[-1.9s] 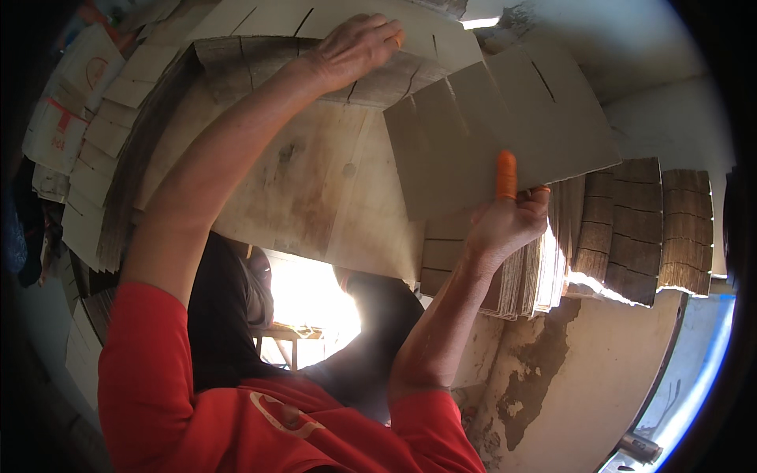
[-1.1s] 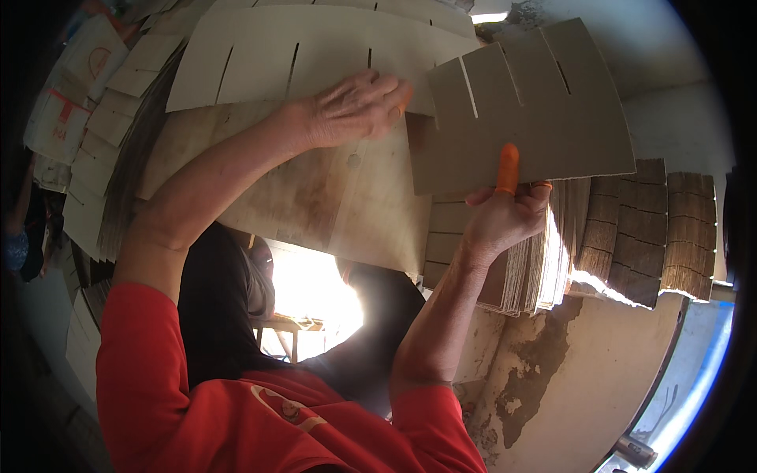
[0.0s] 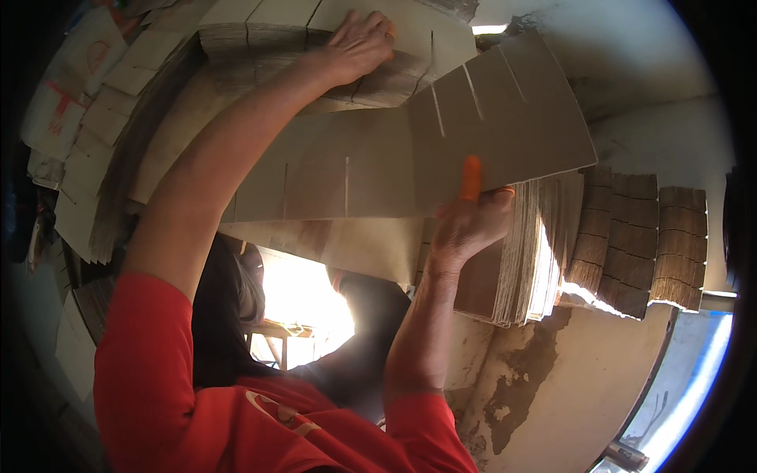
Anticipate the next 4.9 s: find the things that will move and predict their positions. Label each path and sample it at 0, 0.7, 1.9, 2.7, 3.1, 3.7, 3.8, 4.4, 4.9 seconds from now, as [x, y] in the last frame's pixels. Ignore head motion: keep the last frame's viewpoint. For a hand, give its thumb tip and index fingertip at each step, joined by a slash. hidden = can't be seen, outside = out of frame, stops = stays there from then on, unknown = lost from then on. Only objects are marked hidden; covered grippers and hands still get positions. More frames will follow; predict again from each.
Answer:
short slotted cardboard sheet: [498, 124] [505, 115] [506, 111] [497, 125] [480, 121] [477, 116] [478, 115] [482, 113] [462, 122]
long slotted cardboard strip: [331, 166] [327, 177] [328, 193] [395, 213] hidden hidden hidden hidden hidden
long slotted cardboard strip: [325, 17] [330, 50] [309, 85] [308, 122] [320, 179] [328, 165] [327, 164] [328, 166] [240, 178]
long slotted cardboard strip: hidden hidden [341, 11] [341, 11] [341, 11] [328, 22] [327, 21] [324, 44] [312, 110]
left hand: [379, 50]/[380, 41] [376, 100]/[373, 102] [367, 115]/[381, 98] [360, 171]/[362, 165] [409, 126]/[402, 87] [379, 54]/[389, 46] [374, 51]/[393, 40] [372, 77]/[394, 59] [364, 166]/[372, 154]
right hand: [470, 167]/[471, 180] [458, 187]/[465, 170] [466, 174]/[467, 164] [462, 167]/[465, 174] [448, 162]/[445, 180] [444, 163]/[446, 166] [445, 163]/[446, 164] [442, 194]/[447, 162] [446, 165]/[450, 167]

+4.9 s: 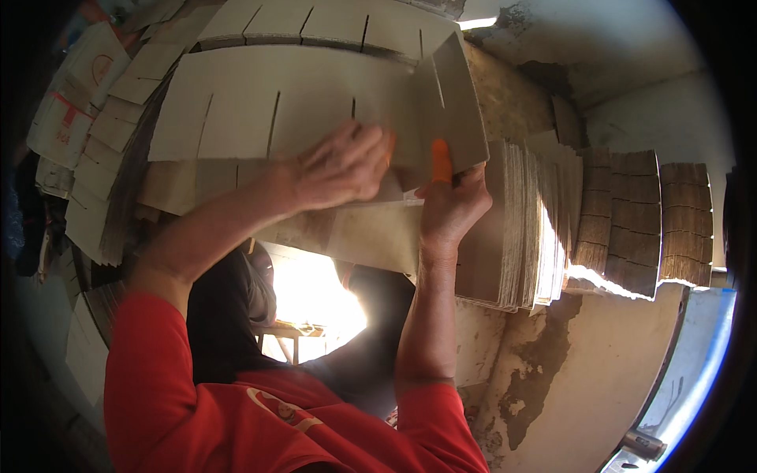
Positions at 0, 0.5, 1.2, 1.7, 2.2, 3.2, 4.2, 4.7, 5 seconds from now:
short slotted cardboard sheet: [452, 109] [453, 115] [455, 113] [457, 108] [450, 92] [394, 176] [403, 199] [402, 254] [398, 257]
long slotted cardboard strip: hidden hidden hidden hidden hidden [282, 201] [293, 212] [290, 215] [286, 216]
long slotted cardboard strip: [242, 175] hidden hidden hidden hidden [292, 168] [295, 172] [286, 174] [278, 170]
long slotted cardboard strip: [305, 104] [328, 152] [337, 158] [330, 160] [210, 178] [267, 157] [265, 165] [246, 166] [234, 167]
long slotted cardboard strip: [331, 21] [323, 21] [323, 34] [331, 48] [298, 103] [285, 121] [279, 124] [259, 128] [249, 130]
short slotted cardboard sheet: hidden hidden hidden hidden hidden [476, 209] [518, 199] [417, 151] [383, 143]
left hand: [361, 159]/[368, 146] [373, 49]/[377, 35] [383, 53]/[388, 52] [381, 79]/[400, 65] [378, 154]/[405, 128] [253, 173]/[259, 152] [269, 205]/[269, 182] [276, 206]/[278, 194] [277, 206]/[278, 195]
right hand: [440, 151]/[444, 153] [443, 149]/[447, 157] [442, 150]/[444, 158] [438, 151]/[447, 152] [433, 159]/[476, 123] [436, 234]/[445, 200] [548, 241]/[563, 237] [489, 189]/[526, 136] [454, 184]/[490, 131]

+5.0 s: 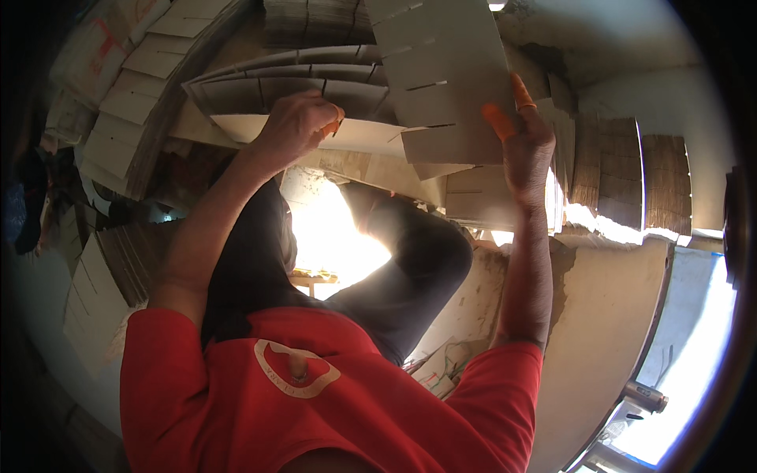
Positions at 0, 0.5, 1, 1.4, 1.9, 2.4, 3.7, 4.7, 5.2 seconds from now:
short slotted cardboard sheet: [440, 170] [438, 169] [439, 169] [443, 170] [441, 164] [438, 164] [428, 163] [438, 90] [437, 84]
long slotted cardboard strip: [343, 135] [328, 131] [321, 135] [323, 137] [320, 135] [320, 134] [323, 133] [321, 128] [319, 120]
long slotted cardboard strip: [341, 95] [341, 104] [318, 105] [318, 106] [318, 103] [318, 102] [342, 102] [351, 99] [320, 88]
long slotted cardboard strip: [329, 72] [344, 78] [327, 79] [327, 81] [325, 74] [322, 75] [290, 60] [290, 61] [339, 61]
long slotted cardboard strip: [329, 54] [334, 55] [337, 56] [329, 55] [329, 45] [329, 46] [294, 35] [294, 31] [281, 32]
short slotted cardboard sheet: [444, 73] [438, 73] [426, 71] [426, 69] [408, 67] [393, 74] [392, 72] [390, 70] [389, 65]
left hand: [335, 126]/[339, 115] [318, 91]/[320, 90] [332, 48]/[315, 41] [320, 42]/[315, 44] [319, 36]/[310, 37] [321, 36]/[314, 33] [333, 88]/[334, 89] [346, 87]/[341, 83] [326, 58]/[326, 55]
right hand: [489, 109]/[513, 76] [484, 113]/[508, 80] [471, 109]/[490, 74] [474, 110]/[491, 71] [448, 102]/[457, 62] [423, 114]/[424, 60] [422, 127]/[424, 67] stops

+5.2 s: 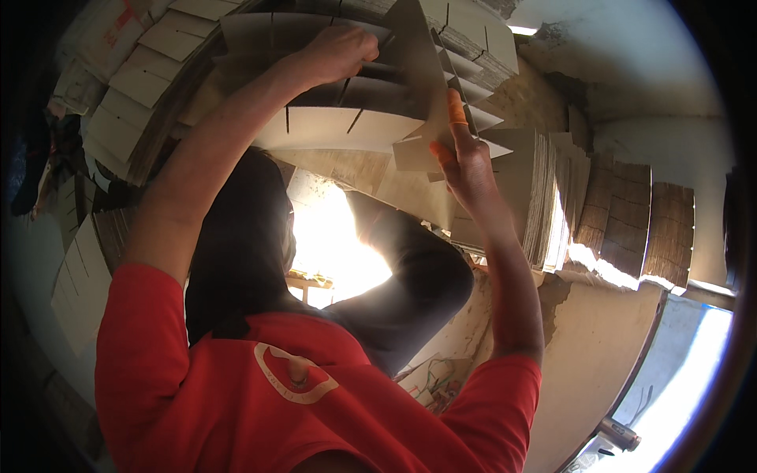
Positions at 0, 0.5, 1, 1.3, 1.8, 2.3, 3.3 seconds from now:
short slotted cardboard sheet: [465, 109] [453, 82] [465, 111] [462, 137] [466, 140] [465, 130] [460, 177]
long slotted cardboard strip: [337, 128] [335, 142] [336, 146] [342, 144] [350, 144] [347, 141] [337, 141]
long slotted cardboard strip: [343, 95] [337, 109] [338, 113] [342, 112] [355, 108] [350, 105] [325, 101]
long slotted cardboard strip: [367, 69] [335, 76] [337, 78] [343, 77] [355, 75] [343, 72] [300, 69]
long slotted cardboard strip: [310, 30] [360, 48] [362, 50] [351, 46] [361, 49] [336, 42] [288, 38]
short slotted cardboard sheet: [419, 83] [418, 87] [412, 107] [409, 123] [415, 127] [420, 124] hidden
short slotted cardboard sheet: hidden hidden hidden [490, 190] [509, 190] [570, 113] [387, 74]
left hand: [353, 64]/[354, 60] [341, 42]/[355, 33] [346, 43]/[363, 32] [310, 22]/outside [284, 113]/[287, 82] [305, 131]/[307, 114] [304, 129]/[312, 126]
right hand: [441, 151]/[453, 96] [448, 151]/[453, 90] [416, 165]/[422, 114] [506, 177]/[539, 165] [526, 205]/[534, 215] [586, 159]/[610, 147] [433, 87]/[446, 55]

